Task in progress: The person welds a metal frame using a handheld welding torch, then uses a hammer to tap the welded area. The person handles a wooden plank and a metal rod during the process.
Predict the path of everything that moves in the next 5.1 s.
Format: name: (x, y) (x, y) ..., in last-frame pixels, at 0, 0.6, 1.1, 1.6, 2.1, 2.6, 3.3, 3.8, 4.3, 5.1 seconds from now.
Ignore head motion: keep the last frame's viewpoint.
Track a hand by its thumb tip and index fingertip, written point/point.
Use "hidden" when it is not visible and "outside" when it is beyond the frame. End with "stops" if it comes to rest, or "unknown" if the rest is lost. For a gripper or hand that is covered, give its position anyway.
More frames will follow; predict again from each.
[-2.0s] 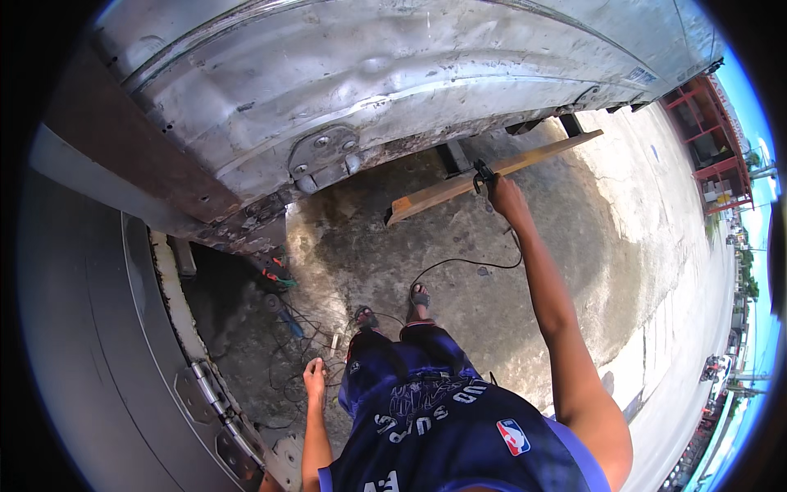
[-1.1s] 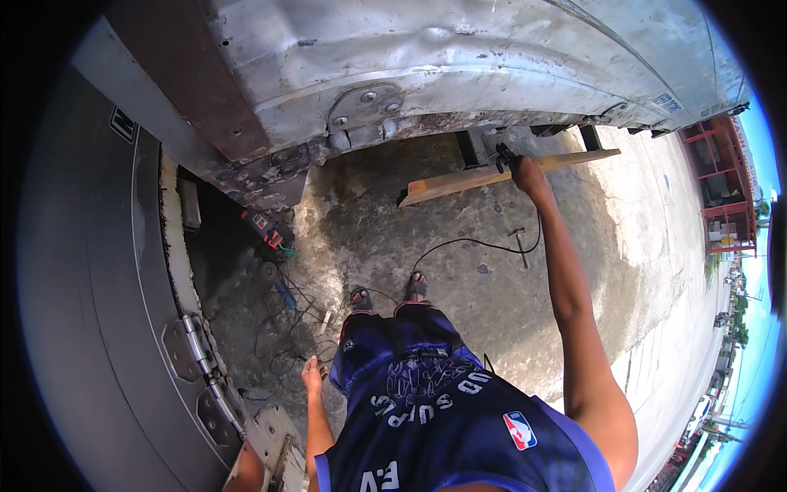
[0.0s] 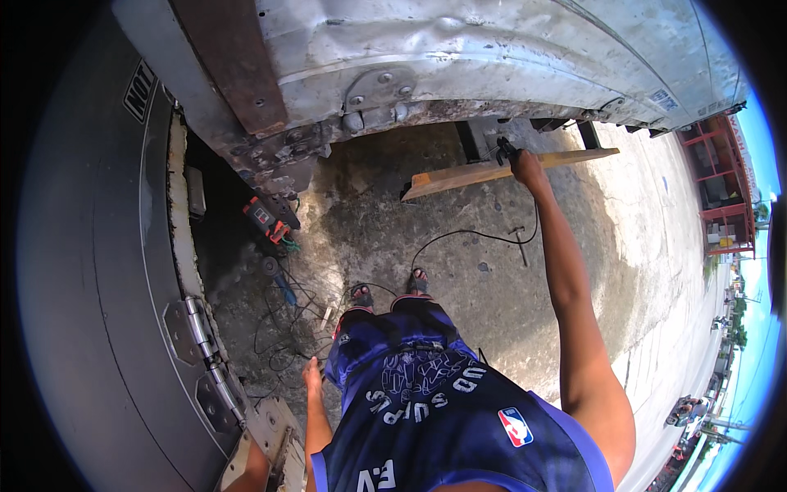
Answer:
welding electrode holder with rod: (507, 151) (498, 150) (512, 157) (497, 171) (465, 169) (472, 116) (487, 120) stops
left hand: (314, 356)/(318, 358) (306, 361)/(311, 364) (311, 358)/(316, 359) (302, 354)/(305, 356) (314, 349)/(317, 351) (406, 335)/(405, 337) (389, 351)/(390, 350) stops
right hand: (510, 160)/(515, 160) (504, 156)/(507, 156) (511, 162)/(515, 161) (498, 177)/(503, 176) (472, 184)/(472, 180) (468, 127)/(468, 114) (485, 129)/(489, 119) (490, 133)/(492, 130) stops

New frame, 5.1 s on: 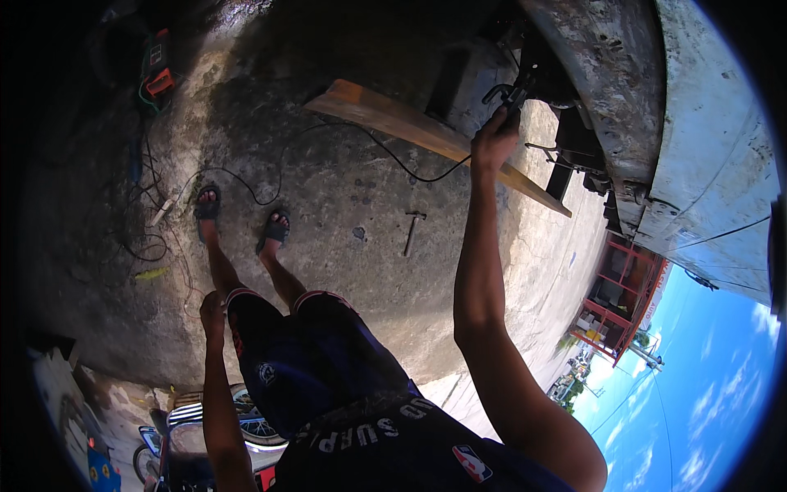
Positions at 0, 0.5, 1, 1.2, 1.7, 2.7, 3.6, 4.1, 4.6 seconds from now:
welding electrode holder with rod: (512, 100) (515, 106) (510, 103) (505, 111) (502, 103) (277, 278) (115, 283) (143, 251) (141, 245)
left hand: (215, 294)/(217, 289) (218, 289)/(220, 287) (220, 288)/(220, 286) (219, 291)/(219, 287) (216, 293)/(218, 290) (209, 305)/(230, 252) (62, 269)/(143, 270) (108, 246)/(143, 238) (107, 238)/(144, 229)
right hand: (503, 108)/(506, 107) (505, 115)/(505, 114) (504, 107)/(498, 104) (502, 114)/(492, 111) (506, 102)/(492, 106) (288, 332)/(276, 285) (122, 339)/(133, 278) (129, 309)/(147, 256) (125, 302)/(143, 247)

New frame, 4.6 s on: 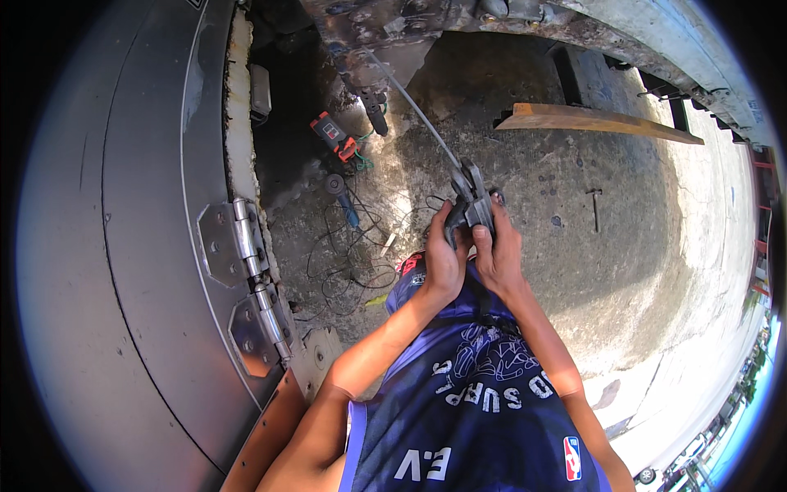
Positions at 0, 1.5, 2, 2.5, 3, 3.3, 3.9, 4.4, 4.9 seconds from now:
welding electrode holder with rod: (473, 202) (455, 209) (454, 200) (455, 197) (453, 216) (458, 220) (466, 207) (461, 199) (457, 194)
left hand: (434, 211)/(463, 201) (475, 234)/(459, 196) (484, 222)/(464, 190) (483, 217)/(464, 185) (482, 229)/(467, 204) (486, 235)/(473, 211) (493, 229)/(480, 201) (487, 219)/(481, 197) (482, 211)/(480, 195)
right hand: (474, 228)/(482, 198) (474, 232)/(473, 192) (474, 223)/(469, 182) (475, 219)/(471, 179) (478, 231)/(467, 196) (482, 237)/(475, 203) (487, 226)/(485, 191) (483, 222)/(482, 185) (479, 215)/(478, 180)

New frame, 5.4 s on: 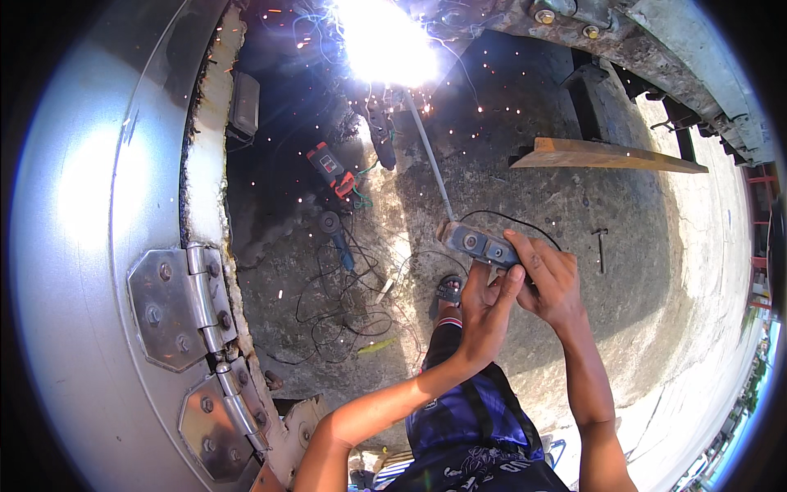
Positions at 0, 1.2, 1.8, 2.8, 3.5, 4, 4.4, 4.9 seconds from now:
welding electrode holder with rod: (482, 246) (483, 252) (483, 246) (474, 269) (483, 243) (485, 240) (482, 255) (483, 261)
left hand: (514, 270)/(506, 246) (517, 283)/(507, 254) (518, 275)/(508, 245) (507, 286)/(494, 257) (519, 270)/(512, 240) (521, 270)/(514, 241) (520, 277)/(506, 245) (514, 284)/(504, 259)
right hand: (507, 272)/(511, 229) (510, 285)/(513, 239) (511, 278)/(515, 233) (507, 296)/(504, 254) (515, 273)/(516, 228) (516, 271)/(519, 228) (516, 281)/(513, 239) (512, 293)/(512, 249)

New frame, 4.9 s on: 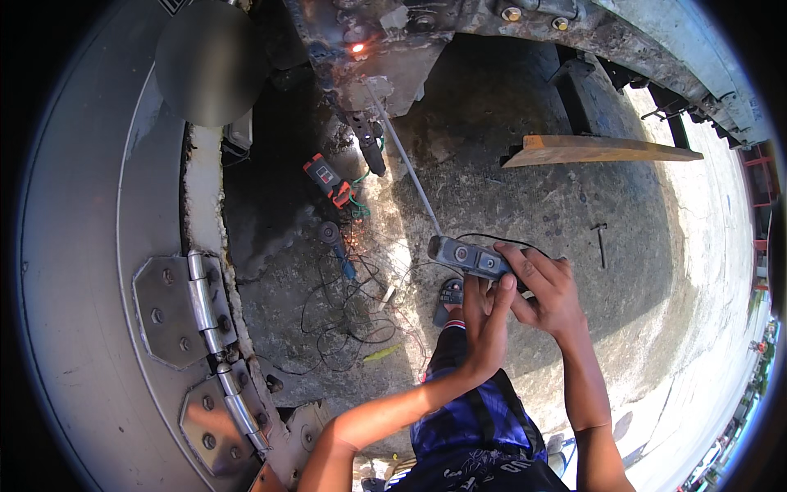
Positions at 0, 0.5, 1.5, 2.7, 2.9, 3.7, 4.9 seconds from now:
welding electrode holder with rod: (473, 258) (475, 244) (473, 236) stops
left hand: (505, 279)/(495, 256) (507, 268)/(498, 243) (504, 262)/(495, 236) (509, 265)/(501, 238) (508, 262)/(500, 236) (507, 259)/(497, 231) (506, 262)/(496, 238)
right hand: (506, 289)/(502, 244) (507, 277)/(506, 232) (504, 269)/(505, 224) stops

